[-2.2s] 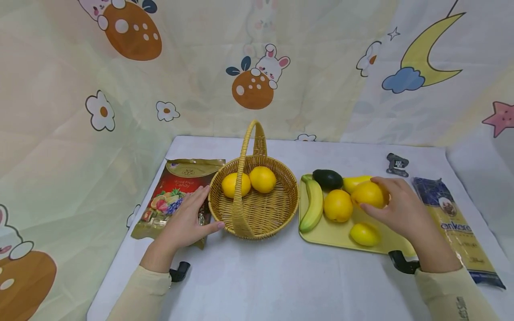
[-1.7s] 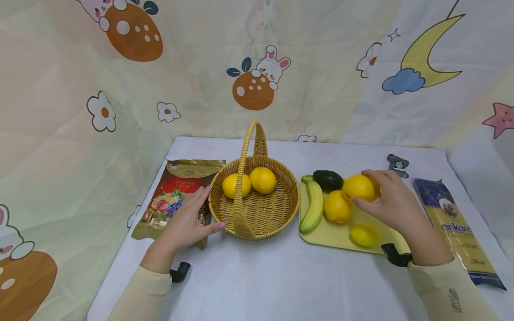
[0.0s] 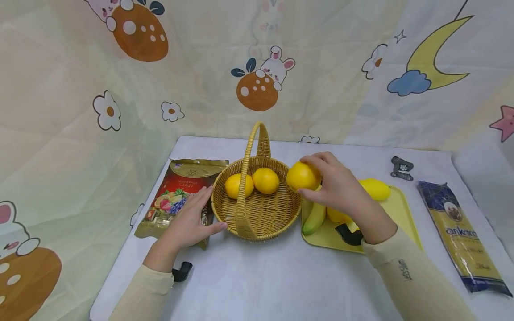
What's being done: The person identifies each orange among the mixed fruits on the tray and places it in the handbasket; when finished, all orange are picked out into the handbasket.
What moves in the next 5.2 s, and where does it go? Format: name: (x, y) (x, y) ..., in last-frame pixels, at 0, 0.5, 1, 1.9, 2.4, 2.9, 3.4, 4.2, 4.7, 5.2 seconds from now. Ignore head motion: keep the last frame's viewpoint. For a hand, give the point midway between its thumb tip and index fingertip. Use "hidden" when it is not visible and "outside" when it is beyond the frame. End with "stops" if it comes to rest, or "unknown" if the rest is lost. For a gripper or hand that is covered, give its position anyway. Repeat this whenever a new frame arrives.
orange: (304, 177) (280, 181) (260, 189) (239, 206) (238, 214) (238, 215) (239, 216) (246, 214) stops
right hand: (303, 177) (277, 181) (257, 190) (233, 210) (232, 216) (232, 217) (232, 218) (244, 200) (283, 175) (323, 172)

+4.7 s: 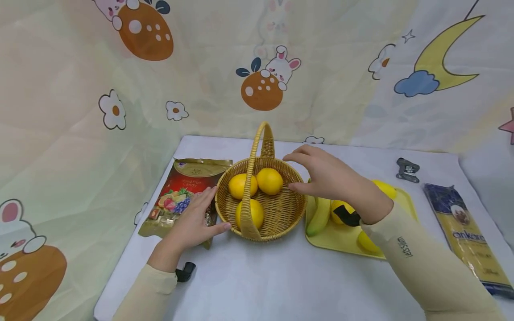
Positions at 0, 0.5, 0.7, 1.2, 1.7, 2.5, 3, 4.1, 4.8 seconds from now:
right hand: (288, 175) (328, 173) (338, 178) (352, 187) (353, 200) (349, 209) (348, 209) (347, 210) (352, 206)

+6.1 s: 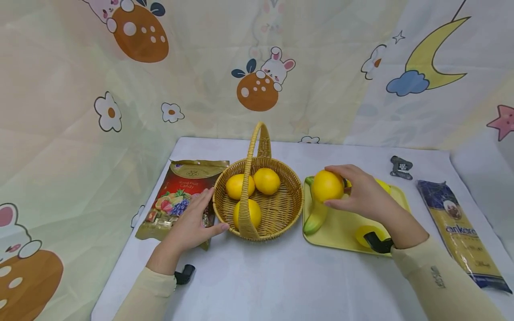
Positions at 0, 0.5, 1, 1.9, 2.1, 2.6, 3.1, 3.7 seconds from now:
orange: (328, 186) (306, 182) (287, 190) (272, 201) (270, 204) (269, 207) (269, 210) (273, 211)
right hand: (328, 186) (305, 182) (284, 189) (269, 203) (266, 204) (265, 208) stops

